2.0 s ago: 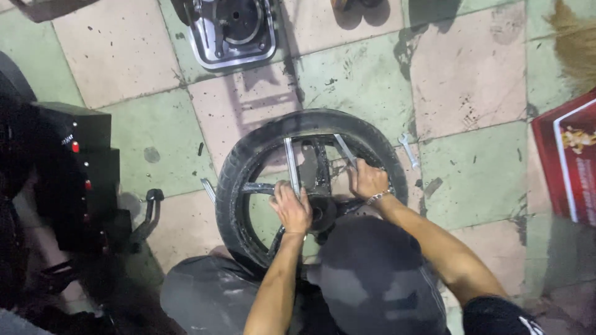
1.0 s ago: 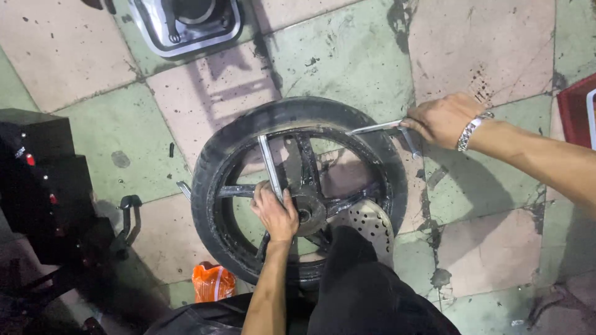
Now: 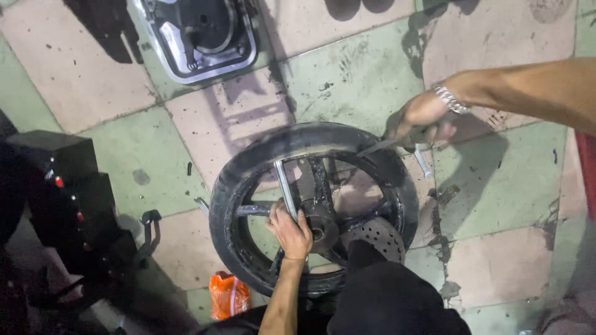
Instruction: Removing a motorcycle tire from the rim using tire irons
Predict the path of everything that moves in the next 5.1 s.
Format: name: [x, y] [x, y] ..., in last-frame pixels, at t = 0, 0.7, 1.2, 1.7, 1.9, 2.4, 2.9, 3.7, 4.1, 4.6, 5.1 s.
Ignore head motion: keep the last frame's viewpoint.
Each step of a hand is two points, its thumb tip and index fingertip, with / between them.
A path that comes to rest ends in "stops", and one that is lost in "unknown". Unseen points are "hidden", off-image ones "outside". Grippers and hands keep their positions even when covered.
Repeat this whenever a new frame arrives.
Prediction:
slim steel tire iron: [389, 142] [380, 144] [372, 140] [386, 148] [383, 156] [373, 180] [369, 184] [419, 176] [407, 158] [396, 167] [398, 152]
right hand: [388, 143]/[409, 140] [393, 146]/[417, 135] [384, 140]/[399, 132] [384, 144]/[397, 154] [386, 157]/[395, 163] [369, 187]/[373, 191] [368, 203]/[376, 204] [428, 181]/[442, 183] [416, 159]/[426, 154] [412, 170]/[417, 173] [401, 156]/[415, 143]

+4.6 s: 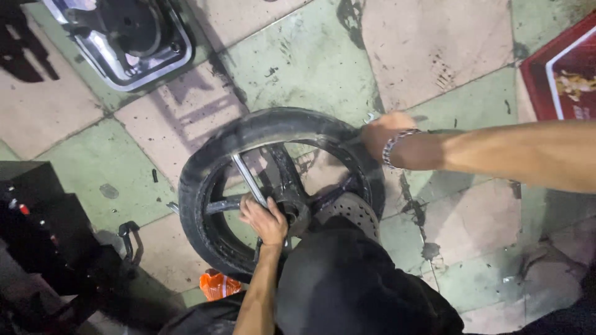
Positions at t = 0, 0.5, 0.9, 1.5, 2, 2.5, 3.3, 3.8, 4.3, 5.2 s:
long steel tire iron: [254, 188] [255, 186] [256, 188] [256, 191] [257, 189] [257, 201] [259, 196] [258, 195] [257, 197] [259, 190]
slim steel tire iron: [359, 140] [358, 125] [366, 135] [367, 164] [348, 173] [401, 183] [389, 159] [382, 150] [373, 165] [381, 156]
right hand: [374, 141]/[380, 144] [361, 129]/[374, 114] [369, 139]/[383, 135] [365, 158]/[373, 170] [348, 186]/[353, 188] [409, 193]/[418, 194] [400, 157]/[412, 159] [389, 148]/[396, 147] [372, 163]/[383, 166] [383, 174]/[393, 178]

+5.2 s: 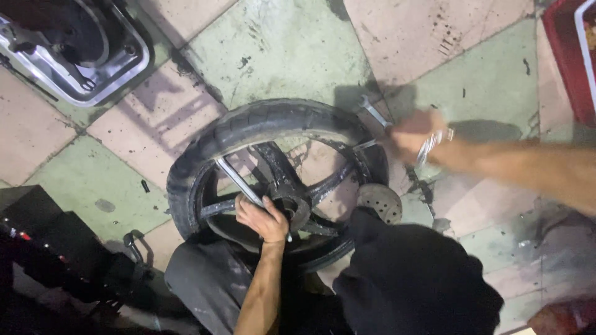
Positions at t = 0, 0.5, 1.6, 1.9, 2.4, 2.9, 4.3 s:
slim steel tire iron: [378, 141] [386, 168] [361, 205] [366, 236] [405, 196] [393, 172] [405, 183]
right hand: [381, 162]/[393, 164] [376, 165]/[387, 186] [358, 217]/[358, 218] [368, 258]/[368, 244] [412, 206]/[419, 212] [402, 175]/[403, 167] [395, 195]/[401, 204]

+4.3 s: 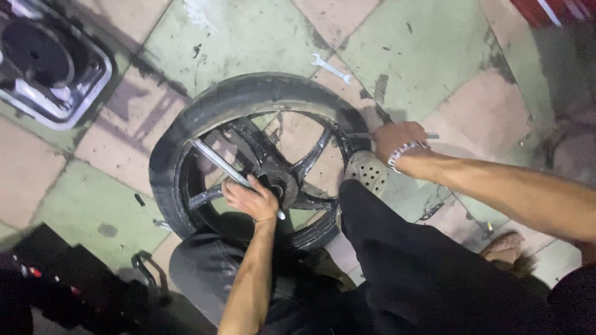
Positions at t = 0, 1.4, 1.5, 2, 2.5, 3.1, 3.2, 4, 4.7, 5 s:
slim steel tire iron: [386, 136] [400, 169] [394, 166] [386, 151] [381, 142] [378, 138] [375, 139] [335, 183] [383, 211] [381, 213]
left hand: [250, 181]/[232, 184] [245, 182]/[236, 184] [245, 179]/[235, 182] [248, 180]/[237, 183] [245, 182]/[234, 182] [247, 182]/[234, 185] [246, 179]/[232, 183] [246, 178]/[235, 179] [359, 224]/[339, 208] [359, 224]/[338, 208]
right hand: [380, 150]/[389, 158] [407, 179]/[408, 174] [404, 175]/[406, 174] [393, 159]/[413, 166] [390, 145]/[402, 150] [386, 146]/[398, 145] [387, 153]/[398, 148] [322, 189]/[329, 187] [391, 221]/[392, 222] [389, 219]/[388, 221]

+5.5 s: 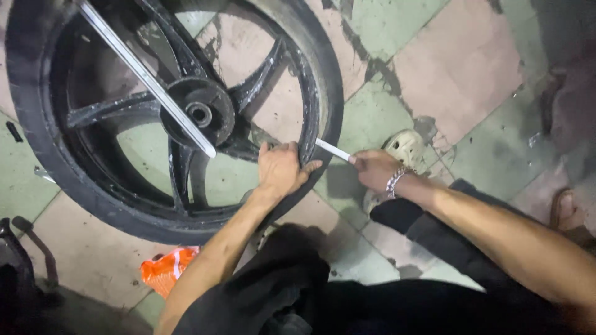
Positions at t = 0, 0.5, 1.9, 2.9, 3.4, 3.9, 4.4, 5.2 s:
black motorcycle wheel with tire: [179, 97] [180, 108] [178, 108] [177, 114] [181, 109] [178, 112] [169, 107] [174, 109]
slim steel tire iron: [347, 156] [293, 86] [342, 170] [254, 104] [246, 162] [324, 148] [253, 63] [346, 158]
left hand: [321, 166]/[296, 156] [329, 168]/[296, 148] [314, 170]/[295, 167] [292, 219]/[266, 181] [294, 215]/[273, 184] [294, 173]/[286, 151] [317, 172]/[287, 144] [318, 173]/[288, 147]
right hand: [354, 174]/[355, 177] [279, 103]/[293, 93] [342, 177]/[339, 166] [261, 117]/[271, 118] [259, 166]/[256, 156] [320, 189]/[321, 183] [247, 74]/[253, 57] [364, 185]/[348, 180]

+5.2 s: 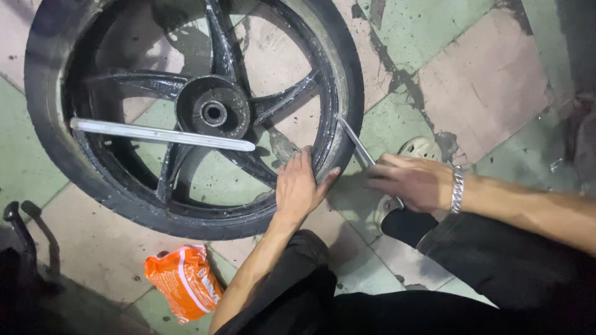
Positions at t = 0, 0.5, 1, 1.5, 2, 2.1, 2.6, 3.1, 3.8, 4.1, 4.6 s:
black motorcycle wheel with tire: [197, 99] [198, 98] [197, 101] [196, 101] [201, 103] [197, 103] [207, 106] [202, 105] [199, 99] [201, 102] [205, 112]
slim steel tire iron: [369, 161] [298, 162] [370, 187] [363, 190] [318, 193] [288, 170] [276, 229] [369, 195] [344, 205] [338, 225] [244, 143]
left hand: [339, 175]/[309, 146] [313, 217]/[302, 192] [313, 203]/[291, 177] [315, 182]/[302, 167] [324, 194]/[305, 160] [315, 188]/[305, 155] [280, 226]/[256, 195] [311, 220]/[284, 188] [305, 201]/[293, 184] [308, 197]/[296, 180] [312, 225]/[290, 191]
right hand: [386, 190]/[369, 184] [274, 185]/[280, 183] [389, 207]/[386, 181] [368, 196]/[368, 192] [314, 211]/[310, 192] [281, 173]/[285, 162] [278, 230]/[274, 223] [374, 224]/[370, 215] [348, 218]/[354, 199] [348, 263]/[337, 232] [239, 153]/[256, 148]

